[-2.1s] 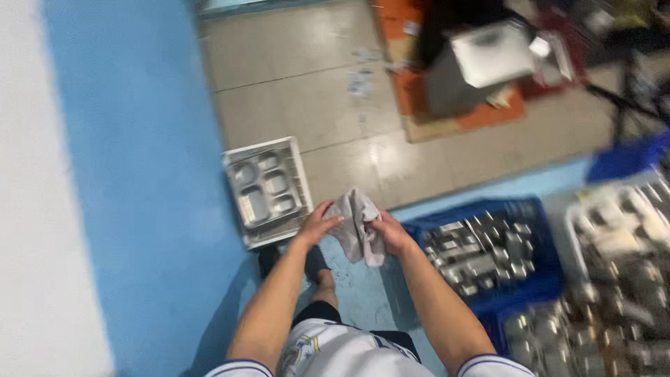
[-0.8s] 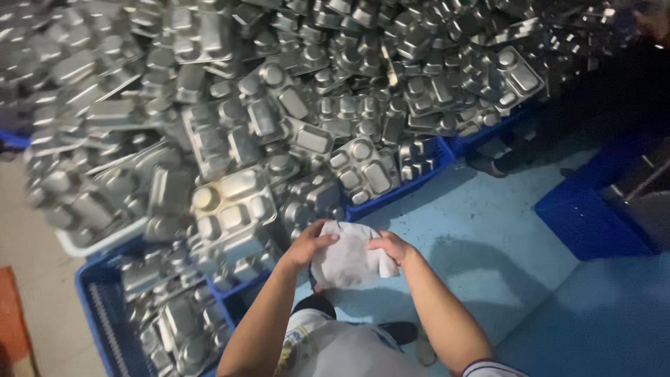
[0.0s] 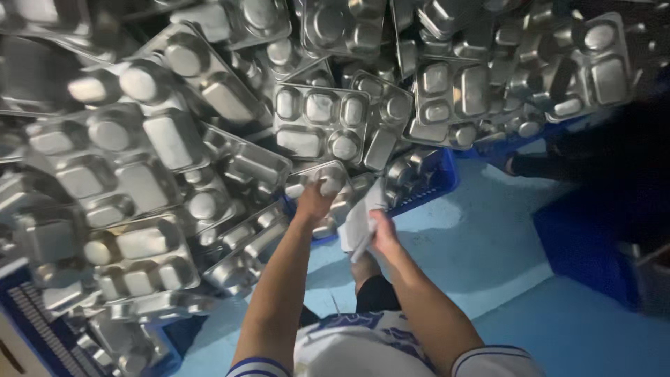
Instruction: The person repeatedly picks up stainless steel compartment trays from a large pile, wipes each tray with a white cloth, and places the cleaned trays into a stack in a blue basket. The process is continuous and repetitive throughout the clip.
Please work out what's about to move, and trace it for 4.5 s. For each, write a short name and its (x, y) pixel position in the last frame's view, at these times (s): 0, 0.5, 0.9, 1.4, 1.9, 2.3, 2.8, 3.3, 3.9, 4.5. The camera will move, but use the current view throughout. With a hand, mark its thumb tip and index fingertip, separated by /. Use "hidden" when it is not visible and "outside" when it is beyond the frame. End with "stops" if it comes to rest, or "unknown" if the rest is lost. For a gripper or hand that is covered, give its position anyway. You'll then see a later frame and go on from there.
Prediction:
white cloth: (362, 220) (345, 220) (359, 206) (301, 211) (354, 281) (410, 250) (474, 135) (452, 105) (399, 289) (482, 219)
steel compartment tray: (320, 196) (321, 197) (362, 181) (332, 183) (290, 195) (350, 225) (372, 228) (413, 252) (342, 164) (291, 191)
left hand: (334, 194)/(323, 181) (341, 180)/(338, 176) (368, 184)/(359, 177) (305, 293)/(303, 184) (235, 305)/(262, 219) (286, 371)/(335, 259) outside/(361, 301) outside (306, 342)/(320, 246) (246, 336)/(281, 255)
right hand: (371, 210)/(363, 208) (356, 206)/(348, 207) (377, 185)/(361, 179) (311, 284)/(312, 205) (336, 331)/(353, 275) (408, 296)/(400, 264) (497, 123)/(470, 116) (483, 86)/(441, 82) (423, 207)/(401, 198) (507, 187)/(476, 181)

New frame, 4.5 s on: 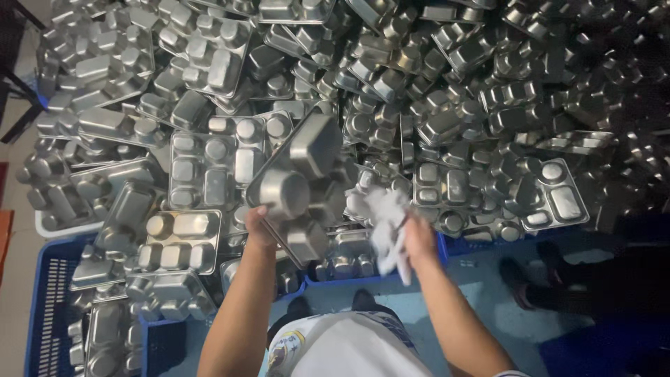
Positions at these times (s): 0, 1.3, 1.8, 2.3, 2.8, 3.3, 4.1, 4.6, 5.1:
white cloth: (389, 228) (400, 198) (399, 196) (333, 215) (327, 210) (235, 342) outside outside outside
steel compartment tray: (299, 186) (341, 194) (332, 207) (290, 204) (202, 270) (128, 370) outside outside outside
left hand: (261, 210)/(287, 192) (372, 271)/(379, 208) (287, 209)/(307, 203) (272, 226)/(275, 203) (174, 319)/(179, 290) outside outside outside outside
right hand: (400, 209)/(390, 208) (390, 197)/(375, 197) (380, 197)/(389, 191) (330, 233)/(321, 227) (333, 198)/(333, 197) (210, 331)/(210, 320) outside outside outside

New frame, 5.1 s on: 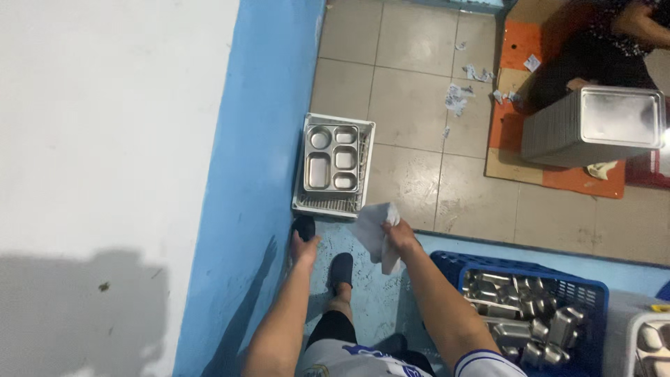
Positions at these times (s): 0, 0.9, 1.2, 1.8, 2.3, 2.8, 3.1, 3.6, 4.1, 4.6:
white cloth: (378, 232) (469, 354) outside outside outside outside outside outside outside outside
left hand: (321, 234)/(294, 227) (475, 336)/(478, 319) outside outside outside outside outside outside outside outside
right hand: (383, 222)/(386, 218) outside/(491, 376) outside outside outside outside outside outside outside outside

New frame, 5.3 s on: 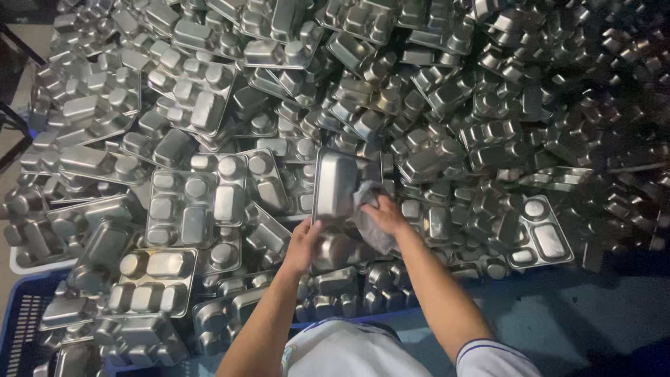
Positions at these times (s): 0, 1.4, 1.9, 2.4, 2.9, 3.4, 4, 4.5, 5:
white cloth: (373, 215) (364, 208) (375, 199) (374, 179) (375, 248) (340, 203) outside outside outside
steel compartment tray: (351, 207) (347, 228) (341, 230) (348, 243) (322, 217) (295, 257) outside outside outside
left hand: (315, 222)/(323, 223) (330, 248)/(333, 241) (302, 240)/(311, 230) (324, 252)/(332, 253) (285, 234)/(293, 231) (253, 297)/(264, 276) outside outside outside
right hand: (365, 205)/(368, 199) (349, 217)/(372, 192) (378, 225)/(379, 196) (370, 182)/(368, 190) (369, 205)/(356, 213) (350, 194)/(334, 209) outside outside outside

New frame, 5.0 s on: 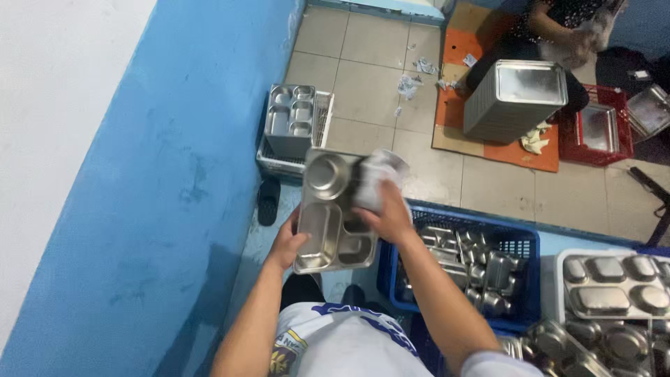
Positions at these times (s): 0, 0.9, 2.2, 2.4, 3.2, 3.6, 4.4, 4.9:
white cloth: (378, 180) (348, 159) (321, 116) (305, 134) (308, 117) (323, 101) (320, 112) (311, 151)
steel compartment tray: (337, 212) (303, 118) (306, 85) (300, 84) (325, 99) (317, 74) (309, 60) (314, 50)
left hand: (308, 234)/(307, 203) (279, 161)/(280, 147) (302, 101)/(302, 97) (297, 103)/(297, 99) (280, 111)/(294, 109) (281, 92)/(291, 85) (289, 87)/(290, 77) (297, 84)/(296, 66)
right hand: (360, 211)/(381, 181) (339, 154)/(339, 149) (301, 136)/(299, 131) (296, 131)/(290, 130) (277, 132)/(283, 97) (330, 92)/(332, 85) (301, 134)/(301, 114) (305, 129)/(303, 132)

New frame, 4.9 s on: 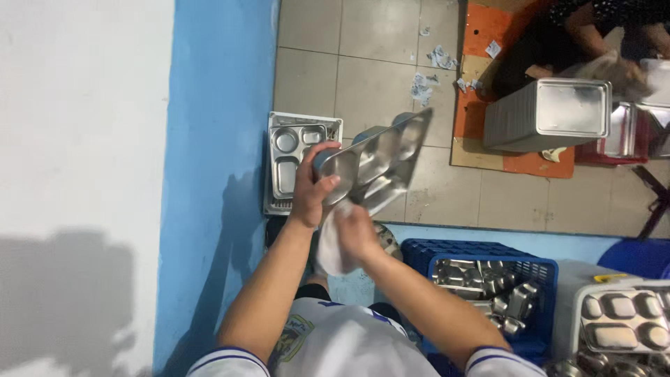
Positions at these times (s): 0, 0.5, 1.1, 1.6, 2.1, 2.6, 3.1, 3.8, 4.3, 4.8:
white cloth: (335, 241) (431, 171) (312, 203) (327, 222) (382, 264) outside outside outside outside outside
steel compartment tray: (372, 173) (348, 155) (302, 145) (272, 154) (272, 154) (272, 154) hidden hidden hidden hidden
left hand: (334, 183)/(336, 148) (277, 125)/(296, 122) (283, 192)/(267, 175) (311, 204)/(315, 194) (384, 262)/(397, 256) outside outside outside outside outside
right hand: (332, 212)/(328, 211) (455, 141)/(439, 141) (330, 187)/(334, 185) (333, 213)/(337, 197) (397, 284)/(418, 260) outside outside outside outside outside

